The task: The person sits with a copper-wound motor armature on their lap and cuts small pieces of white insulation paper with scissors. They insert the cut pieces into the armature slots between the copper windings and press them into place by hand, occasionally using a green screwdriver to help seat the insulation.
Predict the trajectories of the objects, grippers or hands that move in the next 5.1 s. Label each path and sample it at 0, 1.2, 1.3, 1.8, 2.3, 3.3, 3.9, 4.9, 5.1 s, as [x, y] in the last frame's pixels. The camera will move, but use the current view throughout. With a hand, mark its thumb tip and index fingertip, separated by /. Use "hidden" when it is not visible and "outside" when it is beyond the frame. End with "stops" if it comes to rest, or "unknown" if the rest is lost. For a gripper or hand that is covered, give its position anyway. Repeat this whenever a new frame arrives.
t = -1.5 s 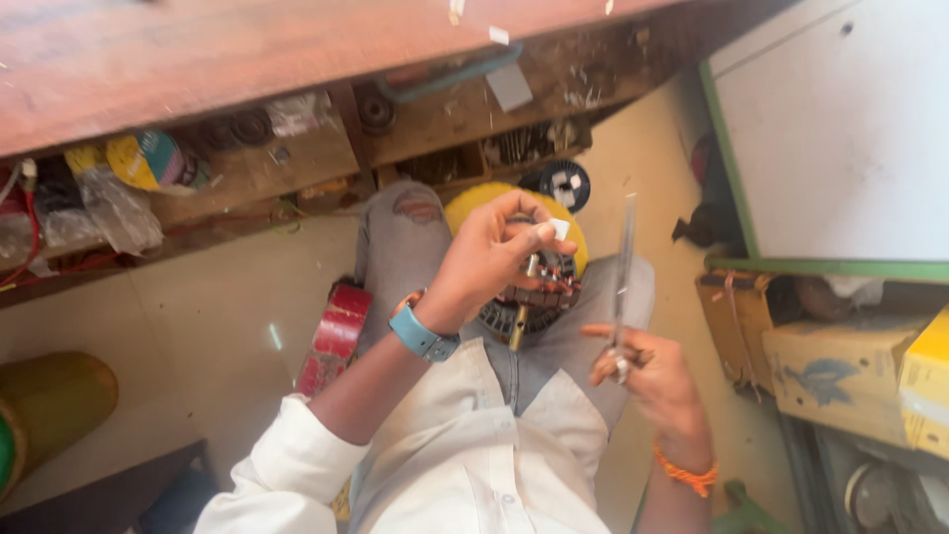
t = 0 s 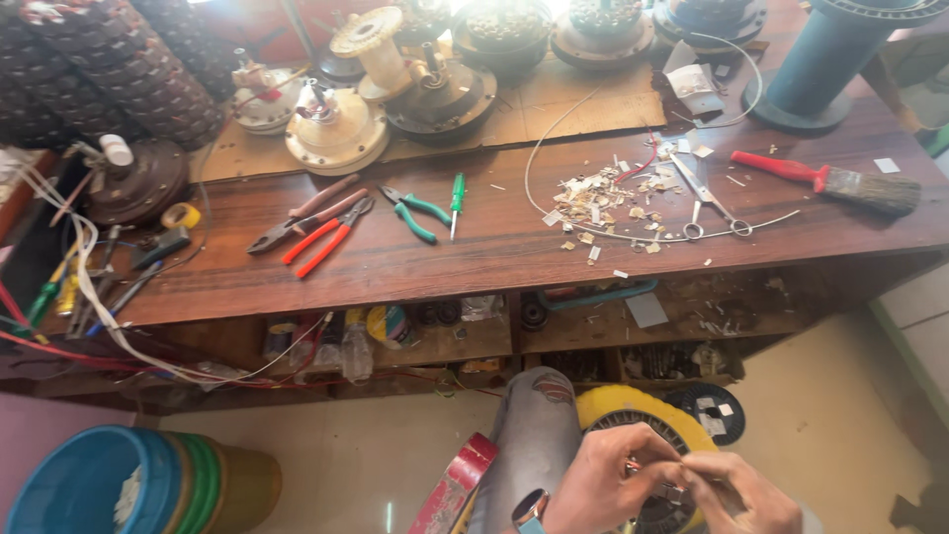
left hand: [672, 466]/[673, 457] [666, 481]/[667, 474] [669, 477]/[672, 466] [683, 486]/[687, 464] [670, 506]/[684, 488] outside outside outside outside
right hand: [689, 470]/[692, 458] [683, 478]/[684, 464] [684, 472]/[685, 461] [702, 471]/[707, 452] [688, 511]/[694, 500] outside outside outside outside

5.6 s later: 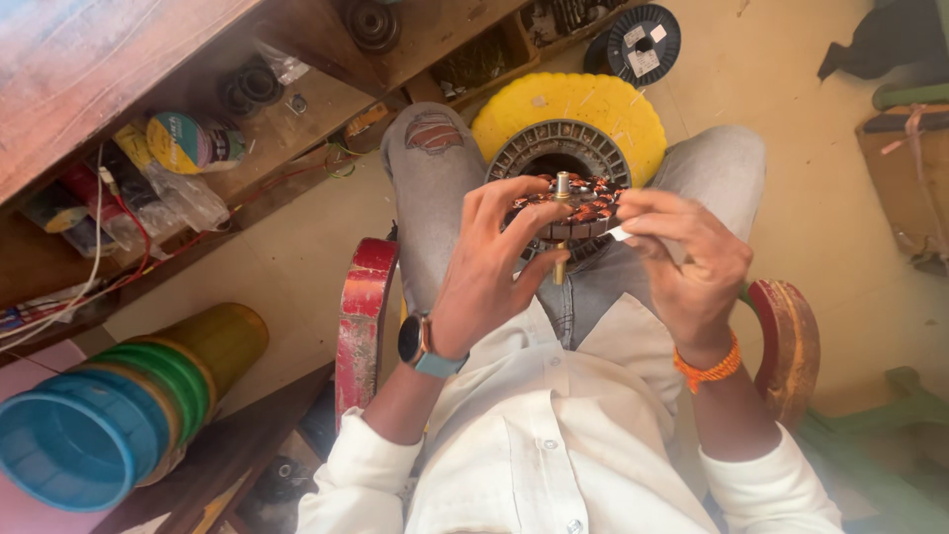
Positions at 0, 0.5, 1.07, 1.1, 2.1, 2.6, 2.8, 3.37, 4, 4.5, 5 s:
small folded white insulation paper piece: [618, 233] [584, 228] [574, 227] [574, 226] [688, 223] [694, 225] [697, 223] [704, 229] [700, 230] [704, 228] [630, 248]
copper-wound motor armature: [565, 209] [560, 208] [558, 206] [557, 205] [587, 205] [594, 207] [595, 207] [602, 210] [596, 213] [602, 213] [589, 189]
left hand: [561, 261]/[564, 210] [572, 246]/[559, 200] [569, 246]/[560, 196] [569, 246]/[560, 197] [594, 222]/[605, 200] [597, 218]/[610, 201] [595, 222]/[608, 202] [579, 224]/[625, 203] [573, 222]/[613, 207] [584, 271]/[609, 200] [589, 213]/[588, 102]
right hand: [621, 229]/[632, 222] [593, 223]/[597, 222] [586, 224]/[584, 219] [588, 224]/[584, 219] [692, 228]/[698, 214] [699, 229]/[703, 217] [704, 228]/[708, 216] [709, 234]/[714, 221] [706, 235]/[711, 223] [710, 233]/[715, 220] [632, 245]/[645, 238]

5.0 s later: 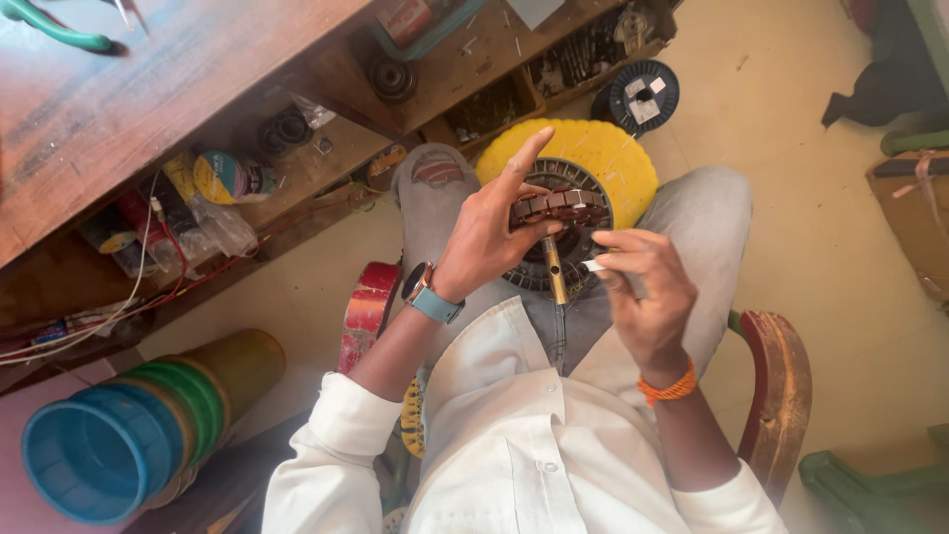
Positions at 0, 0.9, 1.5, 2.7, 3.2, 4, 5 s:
small folded white insulation paper piece: [593, 266] [558, 221] [594, 191] [551, 196] [557, 191] [542, 193] [512, 203]
copper-wound motor armature: [555, 211] [543, 191] [548, 195] [535, 206] [541, 200] [530, 199] [501, 210]
left hand: [556, 234]/[545, 132] [551, 207]/[556, 158] [556, 200]/[567, 161] [549, 214]/[558, 172] [548, 202]/[556, 175] [546, 207]/[554, 171] [518, 211]/[524, 190]
right hand: [594, 262]/[606, 257] [556, 215]/[571, 211] [587, 189]/[597, 186] [567, 204]/[562, 192] [572, 195]/[574, 186] [558, 206]/[550, 193] [532, 211]/[511, 202]

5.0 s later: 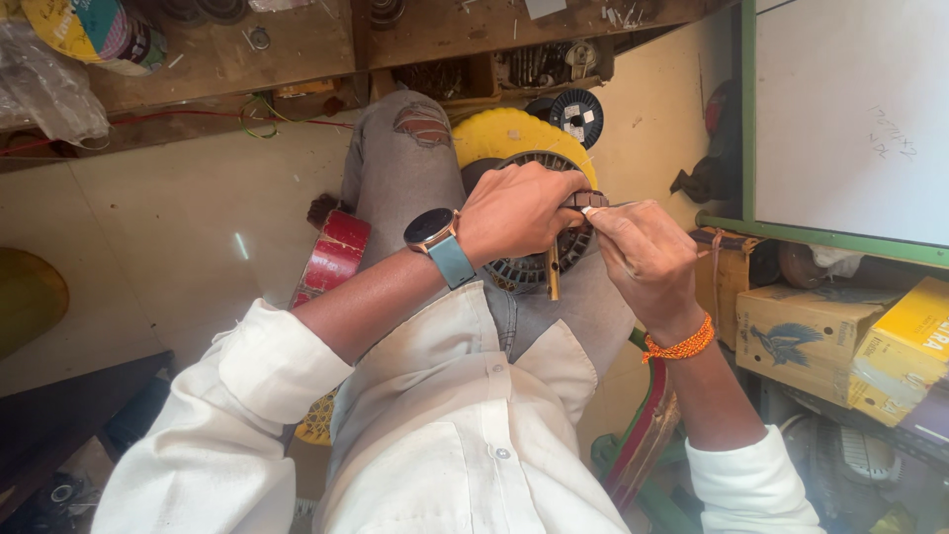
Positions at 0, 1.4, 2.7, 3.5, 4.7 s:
small folded white insulation paper piece: [587, 211] [604, 207] [599, 251] [601, 244] [593, 252]
copper-wound motor armature: [555, 211] [563, 209] [556, 236] stops
left hand: [578, 218]/[580, 199] [595, 213]/[599, 189] [580, 259]/[601, 225] [599, 246]/[586, 212] [591, 266]/[579, 229]
right hand: [599, 223]/[596, 211] [608, 220]/[613, 207] [596, 256]/[616, 212] [601, 245]/[611, 211] [600, 258]/[602, 231]

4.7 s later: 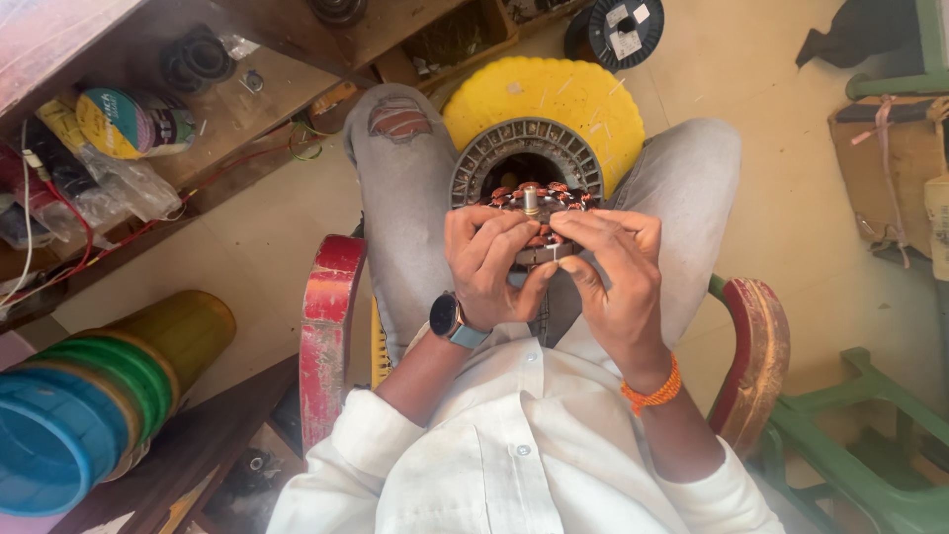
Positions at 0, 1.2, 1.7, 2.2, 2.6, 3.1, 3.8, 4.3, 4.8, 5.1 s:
green screwdriver: hidden outside outside outside [578, 327] [692, 267] [654, 273] [658, 274] [646, 265] [640, 260]
left hand: [561, 262]/[535, 223] [517, 283]/[506, 218] outside [225, 50]/[169, 22] [555, 348]/[592, 312] [538, 289]/[549, 237] [557, 291]/[575, 228] [559, 291]/[571, 242] stops
right hand: [553, 261]/[560, 221] [685, 143]/[661, 120] [533, 32]/[514, 14] [678, 288]/[659, 275] [577, 343]/[555, 305] [688, 279]/[742, 218] [605, 274]/[618, 250] [605, 261]/[616, 254] [597, 262]/[606, 250] [584, 261]/[594, 250]

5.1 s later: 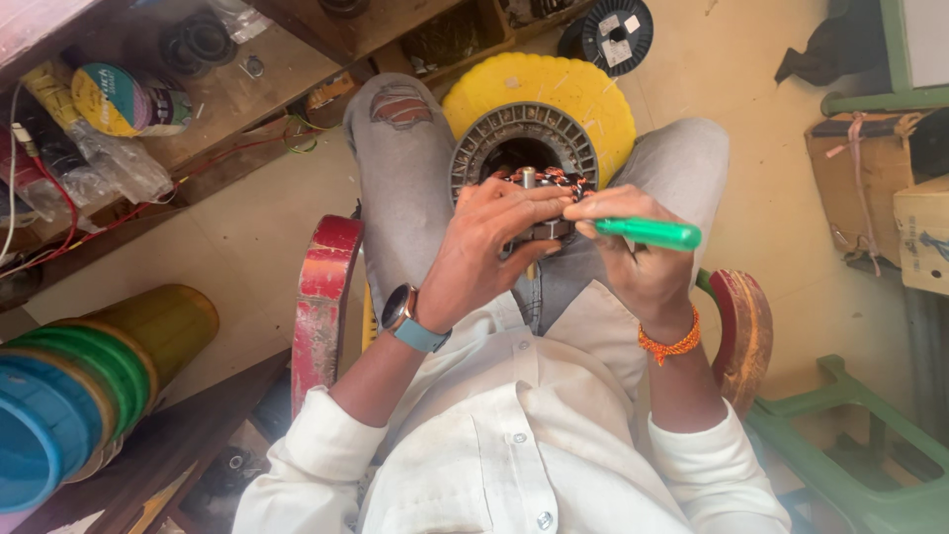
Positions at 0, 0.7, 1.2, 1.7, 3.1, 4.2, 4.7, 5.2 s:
copper-wound motor armature: [532, 206] [540, 208] [536, 211] [549, 201] [519, 152] [511, 160] [481, 146] [481, 146]
green screwdriver: [632, 228] [651, 272] [647, 269] [649, 248] [608, 162] outside outside outside
left hand: [554, 255]/[566, 203] [543, 249]/[577, 209] [528, 251]/[557, 202] [557, 226]/[590, 158] [533, 168]/[548, 115] [514, 179]/[569, 148] [496, 185]/[467, 64] [369, 80]/[350, 6]
right hand: [579, 221]/[589, 211] [612, 259]/[626, 255] [607, 261]/[621, 253] [611, 231]/[625, 224] [561, 146]/[571, 133] outside outside outside

